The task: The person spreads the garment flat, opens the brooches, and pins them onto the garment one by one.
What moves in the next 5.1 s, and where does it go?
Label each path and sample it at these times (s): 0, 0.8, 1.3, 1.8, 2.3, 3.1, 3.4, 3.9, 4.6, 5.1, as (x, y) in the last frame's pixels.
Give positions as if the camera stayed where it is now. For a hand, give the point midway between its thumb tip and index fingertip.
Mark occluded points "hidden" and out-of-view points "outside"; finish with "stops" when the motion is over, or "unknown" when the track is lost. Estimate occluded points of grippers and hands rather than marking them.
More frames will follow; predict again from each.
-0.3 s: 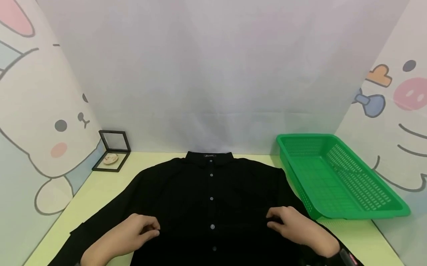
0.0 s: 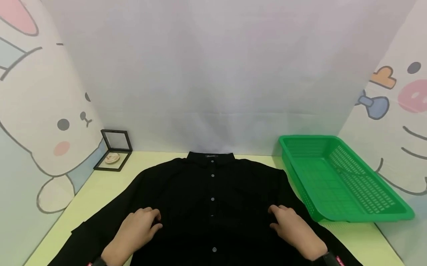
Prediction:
left hand: (165, 226) (187, 237) (185, 239) (203, 234) (194, 231) (183, 226) (186, 212) (198, 169) (195, 159) (194, 145)
right hand: (270, 220) (254, 232) (260, 233) (238, 230) (251, 231) (256, 229) (255, 214) (236, 170) (237, 159) (236, 150)

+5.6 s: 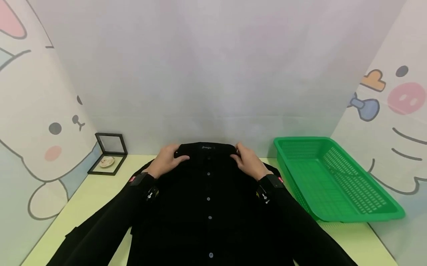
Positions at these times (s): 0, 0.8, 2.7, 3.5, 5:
black button-up shirt: (210, 215) (211, 224) stops
left hand: (190, 155) (185, 196) unknown
right hand: (236, 154) (239, 192) (267, 184) (238, 183) (258, 179)

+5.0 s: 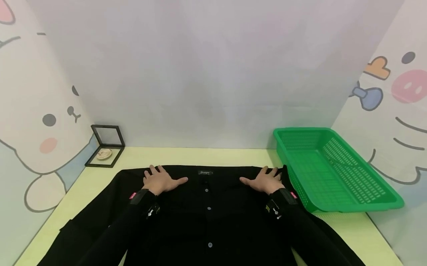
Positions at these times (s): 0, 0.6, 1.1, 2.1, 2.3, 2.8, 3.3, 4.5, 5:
left hand: (175, 171) (186, 171) (186, 168) unknown
right hand: (257, 172) (233, 178) (236, 171) (255, 195) stops

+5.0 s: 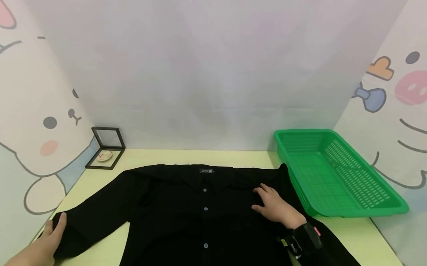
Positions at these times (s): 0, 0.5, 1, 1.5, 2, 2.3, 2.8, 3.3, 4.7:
black button-up shirt: hidden (205, 219) (205, 218) (202, 213) (201, 209) (201, 209) (198, 211) (194, 212) (194, 212)

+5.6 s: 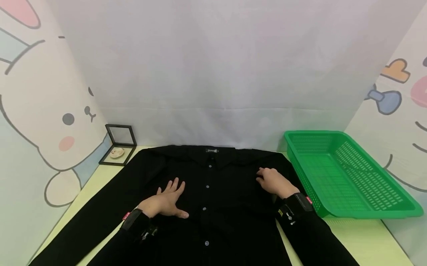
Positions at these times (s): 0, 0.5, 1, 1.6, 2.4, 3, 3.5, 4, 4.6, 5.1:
left hand: (189, 197) (174, 174) (178, 178) (174, 202) (169, 217) (169, 213) (170, 207) (178, 185) (176, 172) (178, 179)
right hand: (259, 176) (255, 175) (251, 175) (277, 197) (320, 242) (306, 227) unknown

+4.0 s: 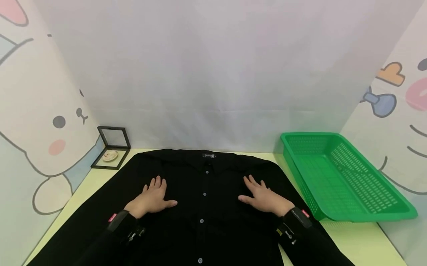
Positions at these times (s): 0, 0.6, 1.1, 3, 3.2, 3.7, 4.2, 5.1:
left hand: (174, 189) (171, 175) (173, 183) (135, 212) (164, 203) (176, 212) (180, 223) (146, 223)
right hand: (245, 187) (244, 178) (244, 184) (266, 202) (266, 201) (281, 206) (274, 209) (269, 229)

